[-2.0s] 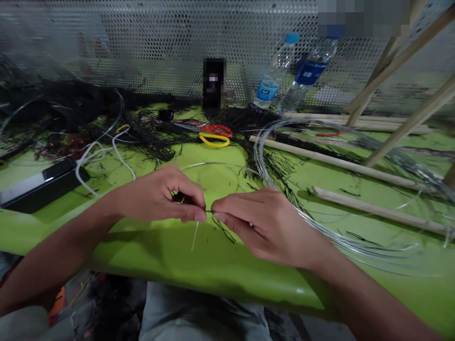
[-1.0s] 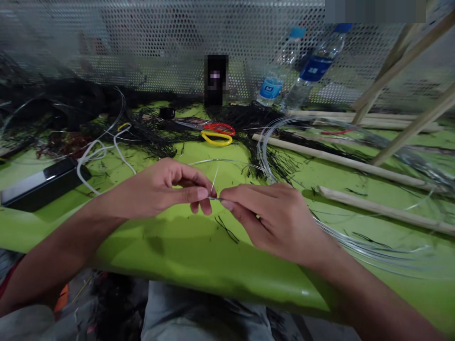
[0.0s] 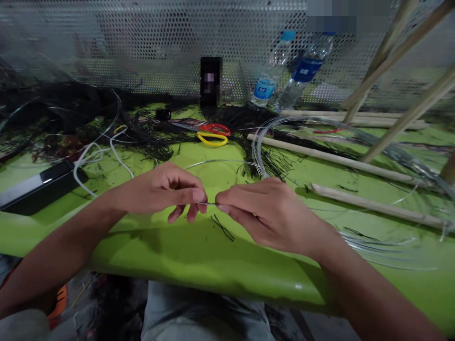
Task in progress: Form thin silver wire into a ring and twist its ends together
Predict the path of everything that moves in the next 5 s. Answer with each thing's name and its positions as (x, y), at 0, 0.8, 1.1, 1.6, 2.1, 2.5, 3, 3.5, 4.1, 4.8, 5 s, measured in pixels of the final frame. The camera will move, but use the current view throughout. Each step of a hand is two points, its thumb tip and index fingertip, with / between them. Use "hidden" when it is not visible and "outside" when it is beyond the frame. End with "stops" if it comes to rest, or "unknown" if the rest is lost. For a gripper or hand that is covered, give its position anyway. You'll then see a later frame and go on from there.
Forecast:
left hand: (209, 198)/(201, 216) (196, 205)/(198, 206) (203, 195)/(196, 197) (210, 193)/(214, 193) (208, 188)/(218, 185) (197, 195)/(211, 199) (205, 219)/(200, 216) (197, 207)/(192, 210) (205, 200)/(215, 201) (201, 190)/(215, 196) (202, 194)/(211, 205)
right hand: (225, 204)/(221, 215) (224, 207)/(220, 220) (222, 198)/(221, 209) (227, 191)/(222, 198) (228, 191)/(225, 200) (226, 195)/(222, 206) (221, 212)/(216, 222) (221, 207)/(217, 219) (224, 198)/(218, 208) (226, 192)/(223, 201) (226, 199)/(220, 210)

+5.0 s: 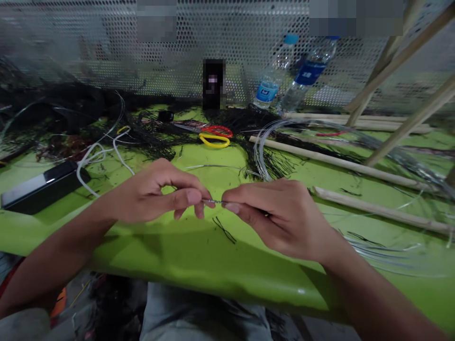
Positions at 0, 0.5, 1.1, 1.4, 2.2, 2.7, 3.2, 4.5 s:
left hand: (206, 196)/(215, 207) (204, 214)/(200, 214) (212, 201)/(206, 217) (211, 197)/(216, 200) (212, 206)/(210, 214) (199, 211)/(203, 210) (211, 208)/(204, 210) (201, 206)/(214, 206)
right hand: (230, 201)/(224, 212) (226, 212)/(220, 223) (228, 207)/(218, 216) (231, 199)/(224, 206) (230, 210)/(226, 221) (229, 210)/(225, 223) (226, 204)/(225, 218) (231, 206)/(224, 215)

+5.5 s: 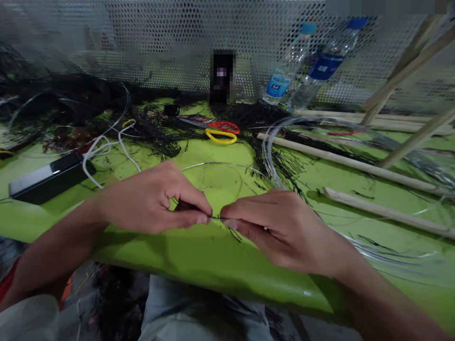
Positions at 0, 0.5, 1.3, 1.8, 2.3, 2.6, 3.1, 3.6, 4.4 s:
right hand: (233, 218)/(225, 229) (230, 215)/(225, 225) (252, 160)/(249, 152) (290, 143)/(288, 153) (305, 133)/(294, 142) (306, 137)/(300, 138) (265, 164)/(268, 155) (258, 164)/(259, 153) (227, 180)/(229, 184)

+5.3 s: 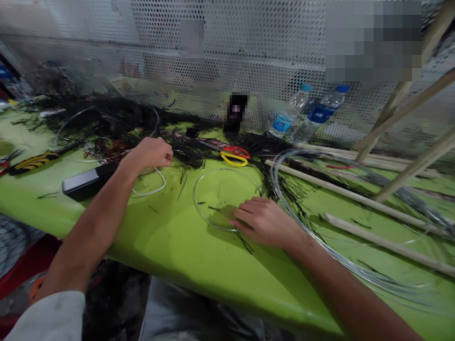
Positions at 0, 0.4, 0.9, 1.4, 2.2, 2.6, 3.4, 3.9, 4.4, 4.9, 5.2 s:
thin silver wire ring: (227, 200) (227, 200) (227, 200) (229, 203) (218, 200) (219, 194) (229, 181) (233, 191) (239, 192) (239, 197) (239, 197)
short straight silver wire piece: hidden (192, 151) (270, 177) (290, 187) (263, 227) (260, 220) (294, 259) (261, 242) (244, 217) (243, 234) (244, 231)
left hand: (167, 162)/(168, 164) (185, 127)/(183, 125) (221, 135)/(222, 138) (235, 228)/(228, 224) (219, 230)/(216, 231) (222, 221)/(223, 226) (243, 202)/(239, 212) (241, 213)/(244, 219) (243, 210)/(244, 214) (243, 214)/(238, 225) (241, 215)/(238, 227)
right hand: (232, 220)/(238, 221) (239, 199)/(232, 192) (250, 199)/(258, 160) (298, 168)/(290, 166) (251, 222)/(246, 220) (250, 219)/(245, 218) (259, 217)/(253, 214) (245, 225)/(241, 224) (249, 231)/(241, 226) (244, 233)/(243, 237) (247, 229)/(240, 229)

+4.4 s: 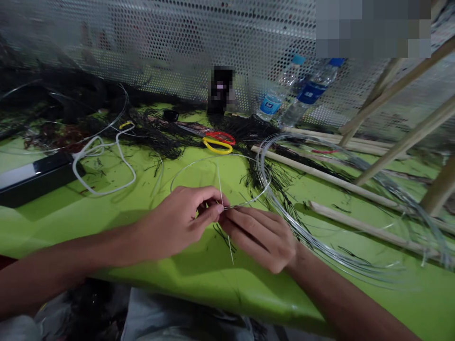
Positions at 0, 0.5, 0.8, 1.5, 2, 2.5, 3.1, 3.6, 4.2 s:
thin silver wire ring: (220, 183) (221, 188) (220, 188) (217, 183) (214, 180) (218, 185) (212, 181) (210, 181) (214, 180)
short straight silver wire piece: (225, 212) (223, 232) (224, 229) (220, 191) (223, 178) (223, 182) (216, 182) (212, 179) (218, 201)
left hand: (222, 206)/(225, 209) (223, 210)/(218, 222) (220, 211)/(217, 225) (218, 198)/(214, 211) (212, 198)/(204, 211) (216, 198)/(205, 211) (214, 197)/(217, 197) (209, 188)/(212, 194) (212, 189)/(213, 193)
right hand: (230, 229)/(220, 223) (225, 230)/(223, 235) (227, 226)/(220, 227) (227, 212)/(222, 210) (225, 205)/(216, 199) (224, 205)/(221, 193) (225, 198)/(218, 191) (220, 192)/(213, 183) (218, 196)/(215, 207)

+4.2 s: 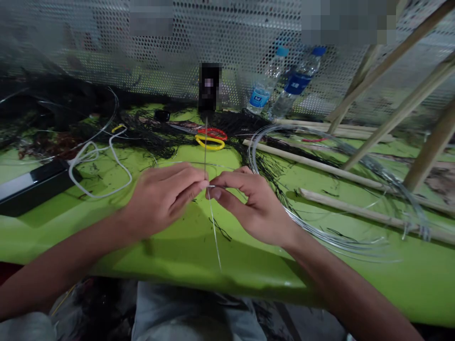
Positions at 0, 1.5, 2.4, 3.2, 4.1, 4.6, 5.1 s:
short straight silver wire piece: (209, 193) (207, 174) (203, 176) (205, 168) (206, 171) (207, 173) (209, 169)
left hand: (202, 183)/(205, 187) (205, 179)/(196, 192) (203, 175)/(196, 187) (203, 173)/(197, 185) (201, 178)/(204, 185) (204, 177)/(198, 190) (206, 179)/(201, 187)
right hand: (209, 190)/(207, 200) (212, 191)/(206, 185) (215, 187)/(204, 185) (203, 178)/(207, 182) (209, 182)/(207, 187) (213, 194)/(201, 195) (209, 178)/(214, 186)

